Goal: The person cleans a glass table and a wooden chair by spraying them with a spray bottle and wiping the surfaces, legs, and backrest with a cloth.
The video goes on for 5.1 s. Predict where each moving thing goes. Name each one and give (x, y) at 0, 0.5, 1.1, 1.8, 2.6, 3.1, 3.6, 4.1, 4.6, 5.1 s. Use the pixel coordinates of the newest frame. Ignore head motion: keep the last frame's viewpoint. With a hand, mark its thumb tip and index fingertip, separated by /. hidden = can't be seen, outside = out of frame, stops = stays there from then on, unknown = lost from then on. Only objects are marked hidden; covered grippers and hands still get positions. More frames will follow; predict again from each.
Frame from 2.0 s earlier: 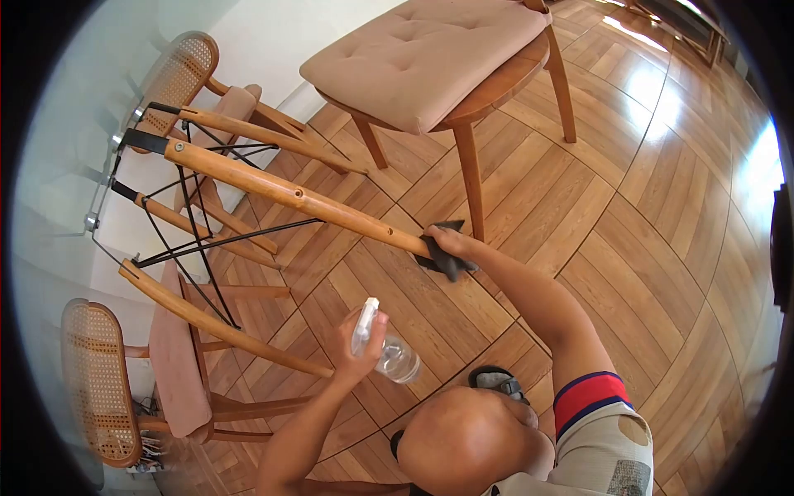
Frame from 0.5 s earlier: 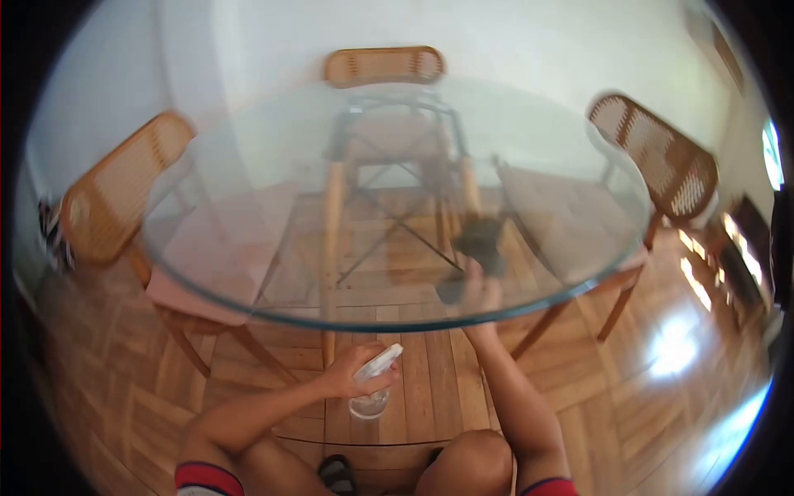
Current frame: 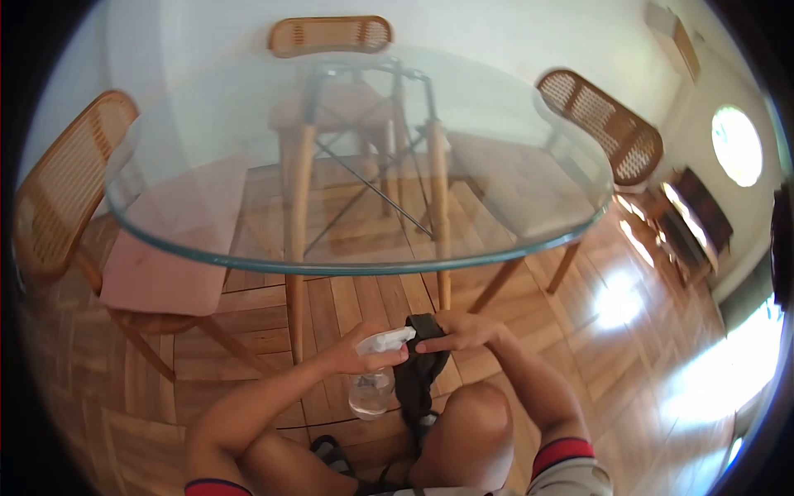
clear spray bottle: (372, 378) (515, 370) (501, 298) (576, 302) (652, 198) (633, 202) (601, 193) (599, 192) (596, 189) (592, 162)
dark cleaning cloth: (419, 366) (512, 312) (651, 241) (663, 207) (672, 214) (673, 200) (656, 176) (634, 148) (645, 148) (629, 148)
wooden cane-back chair with pink cushion: (527, 186) (527, 186) (525, 193) (547, 214) (541, 227) stops
left hand: (402, 359)/(401, 359) (524, 370)/(520, 361) (515, 272)/(505, 255) (592, 304)/(580, 306) (669, 185)/(661, 190) (651, 185)/(643, 190) (605, 156)/(603, 162) (601, 157)/(602, 166) (596, 156)/(597, 165) (608, 130)/(602, 139)
right hand: (419, 351)/(419, 348) (521, 315)/(512, 308) (641, 229)/(643, 228) (660, 177)/(664, 176) (666, 191)/(672, 187) (669, 185)/(685, 182) (652, 156)/(662, 136) (627, 126)/(641, 111) (626, 122)/(644, 109) (626, 128)/(637, 115)

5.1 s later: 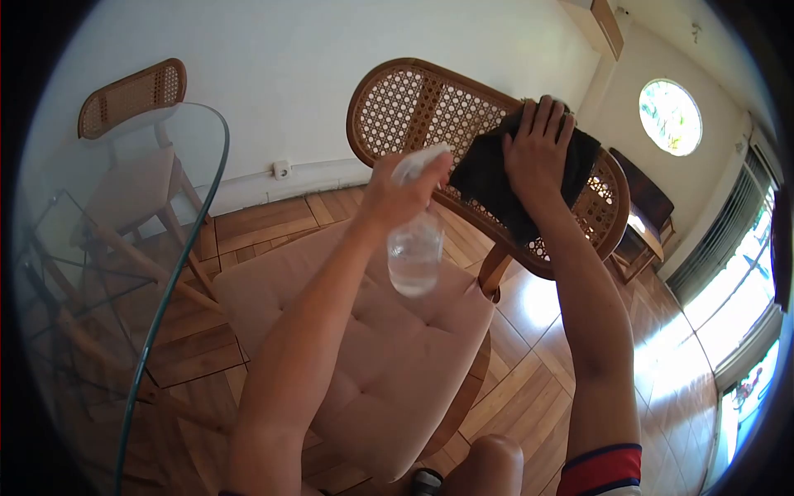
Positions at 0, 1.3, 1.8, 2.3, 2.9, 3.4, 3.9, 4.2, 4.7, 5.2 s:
clear spray bottle: (414, 236) (316, 144) (324, 149) (325, 145) (352, 151) (416, 178) (408, 485) outside (381, 465) (381, 410)
dark cleaning cloth: (519, 171) (402, 108) (406, 111) (425, 129) (568, 178) (529, 273) (478, 280) (519, 288) (487, 332) (448, 401)
left hand: (448, 156)/(444, 173) (308, 96)/(321, 117) (321, 97)/(324, 118) (324, 96)/(324, 119) (348, 91)/(349, 107) (430, 87)/(417, 100) outside/(355, 470) (381, 490)/(364, 491) (379, 426)/(371, 431) (387, 380)/(373, 382)
right hand: (510, 133)/(533, 102) (367, 135)/(379, 99) (353, 149)/(345, 116) (376, 140)/(397, 124) (557, 157)/(576, 118) (531, 269)/(548, 259) (473, 261)/(476, 248) (525, 278)/(526, 268) (462, 346)/(474, 325) (451, 399)/(443, 370)

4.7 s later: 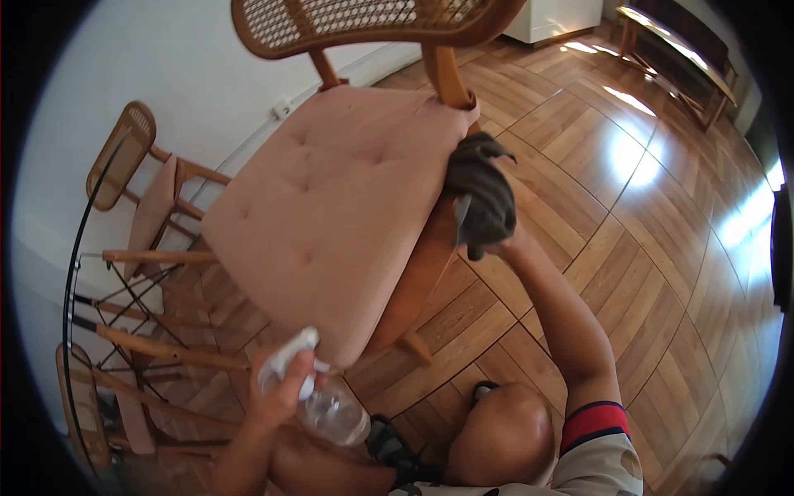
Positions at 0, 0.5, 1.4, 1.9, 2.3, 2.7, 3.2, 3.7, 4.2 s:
clear spray bottle: (320, 399) (331, 328) (356, 345) (354, 346) (361, 344) (365, 348) (367, 351) (367, 355) (362, 360)
dark cleaning cloth: (481, 192) (422, 308) (398, 275) (402, 289) (393, 283) (381, 251) (395, 242) (403, 247) (414, 313)
left hand: (306, 350)/(319, 355) (315, 289)/(328, 293) (355, 325)/(356, 328) (353, 328)/(353, 329) (356, 323)/(355, 326) (361, 328)/(358, 331) (365, 332)/(360, 332) (361, 334)/(357, 337) (358, 338)/(356, 339)
right hand: (448, 221)/(452, 186) (417, 306)/(413, 262) (372, 289)/(386, 253) (382, 298)/(390, 274) (380, 293)/(392, 272) (361, 270)/(379, 234) (358, 261)/(373, 201) (393, 207)/(367, 215) (414, 282)/(406, 293)

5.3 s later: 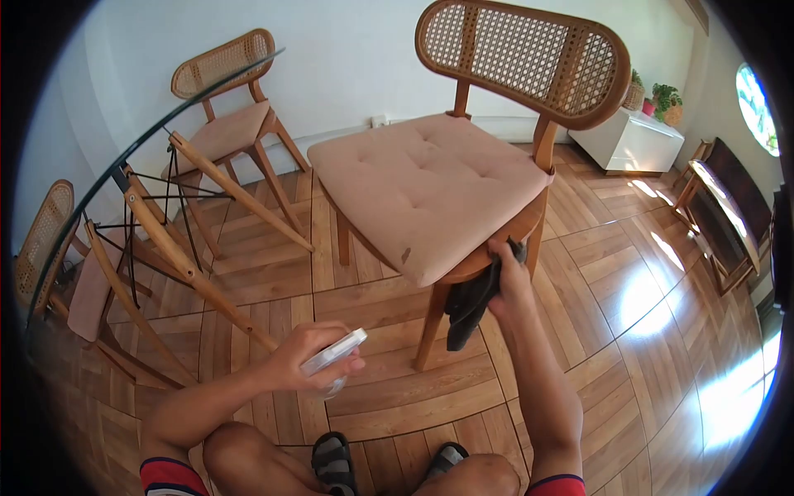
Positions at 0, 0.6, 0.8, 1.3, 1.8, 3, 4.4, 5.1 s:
clear spray bottle: (333, 367) (370, 397) (360, 389) (347, 371) (299, 340) (455, 328) (400, 364) (411, 361)
dark cleaning cloth: (478, 293) (425, 338) (538, 283) (538, 258) (515, 303) (496, 286) (506, 284) (469, 336)
wooden cane-back chair with pink cushion: (428, 192) (456, 230) (456, 230) (430, 223) (395, 208) (388, 214) stops
left hand: (359, 365)/(353, 356) (381, 409)/(358, 388) (368, 389)/(359, 375) (314, 290)/(318, 294) (280, 281)/(289, 279) (479, 300)/(466, 308) (412, 334)/(405, 342) (421, 335)/(412, 341)
right hand: (491, 241)/(489, 236) (428, 289)/(410, 317) (571, 256)/(557, 257) (515, 257)/(525, 265) (529, 291)/(513, 282) (513, 250)/(491, 256) (469, 269)/(500, 257) (471, 328)/(487, 320)

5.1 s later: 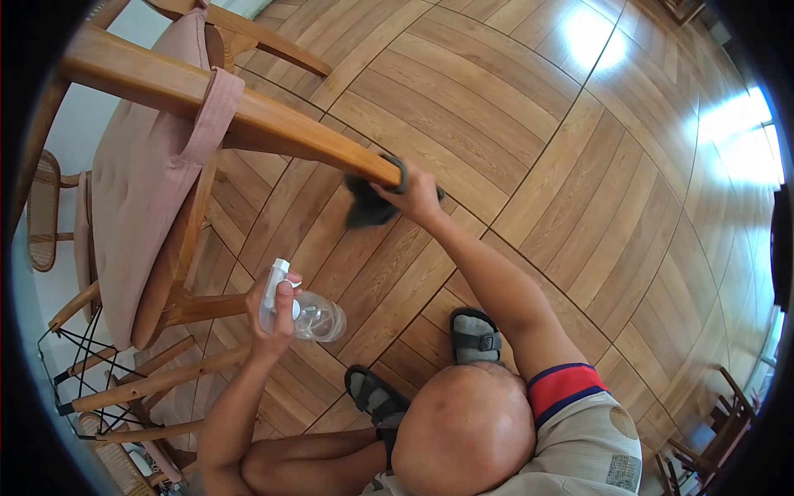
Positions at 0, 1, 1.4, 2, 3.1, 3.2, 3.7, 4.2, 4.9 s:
clear spray bottle: (305, 312) (212, 403) (219, 339) (214, 354) (237, 365) (238, 359) (246, 339) (242, 336) (236, 338)
dark cleaning cloth: (378, 196) (347, 188) (393, 171) (287, 223) (283, 146) (290, 187) (270, 204) (247, 155) (305, 221)
wooden cane-back chair with pink cushion: (146, 198) (139, 201) (166, 118) (228, 29) stops
left hand: (285, 281)/(296, 281) (110, 379)/(124, 356) (108, 290)/(126, 267) (156, 325)/(186, 301) (189, 359)/(223, 327) (183, 355)/(219, 324) (176, 341)/(214, 316) (170, 337)/(207, 313) (167, 335)/(205, 314)
right hand: (373, 186)/(387, 162) (301, 172)/(296, 149) (347, 128)/(353, 123) (269, 194)/(296, 168) (236, 244)/(251, 183) (266, 288)/(261, 237) (259, 200)/(266, 162) (222, 150)/(243, 116) (302, 243)/(303, 215)

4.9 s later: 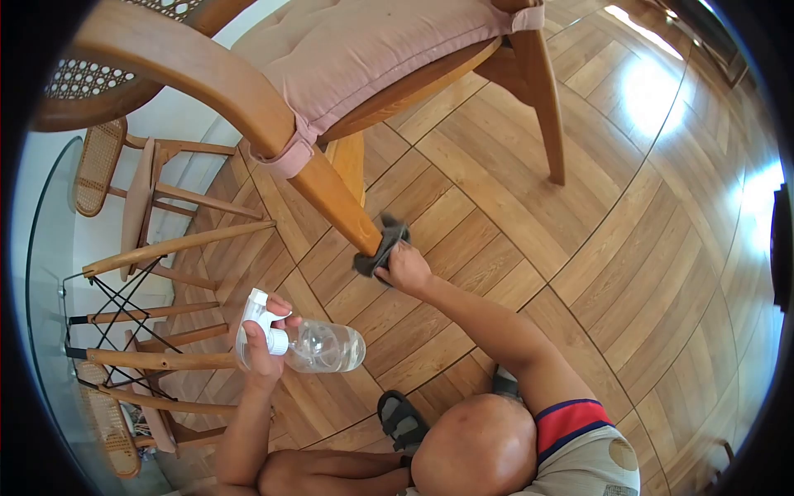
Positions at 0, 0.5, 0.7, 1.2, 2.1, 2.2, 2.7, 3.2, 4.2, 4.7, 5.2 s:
clear spray bottle: (313, 343) (305, 352) (342, 343) (308, 289) (364, 389) (370, 403) (373, 428) (380, 431) (392, 270) (349, 320) (354, 343)
dark cleaning cloth: (383, 247) (623, 59) (579, 92) (512, 174) (208, 156) (233, 235) (313, 235) (380, 326) (493, 202) (459, 209) (472, 205)
wooden cane-back chair with pink cushion: (366, 68) (366, 68) (380, 47) (326, 80) (294, 92) stops
left hand: (241, 325)/(282, 314) (253, 321)/(290, 304) (309, 278)/(324, 256) (252, 242)/(264, 230) (390, 354)/(393, 349) (417, 402)/(418, 387) (428, 437)/(416, 417) (435, 440)/(424, 424) (404, 210)/(415, 221) (357, 282)/(367, 289) (371, 313)/(373, 321)
right hand: (375, 267)/(382, 241) (690, 60)/(635, 19) (572, 60)/(555, 71) (534, 143)/(511, 134) (200, 171)/(210, 154) (209, 237)/(224, 227) (309, 215)/(301, 210) (387, 294)/(381, 290) (490, 175)/(479, 176) (419, 186)/(455, 162) (460, 188)/(470, 166)

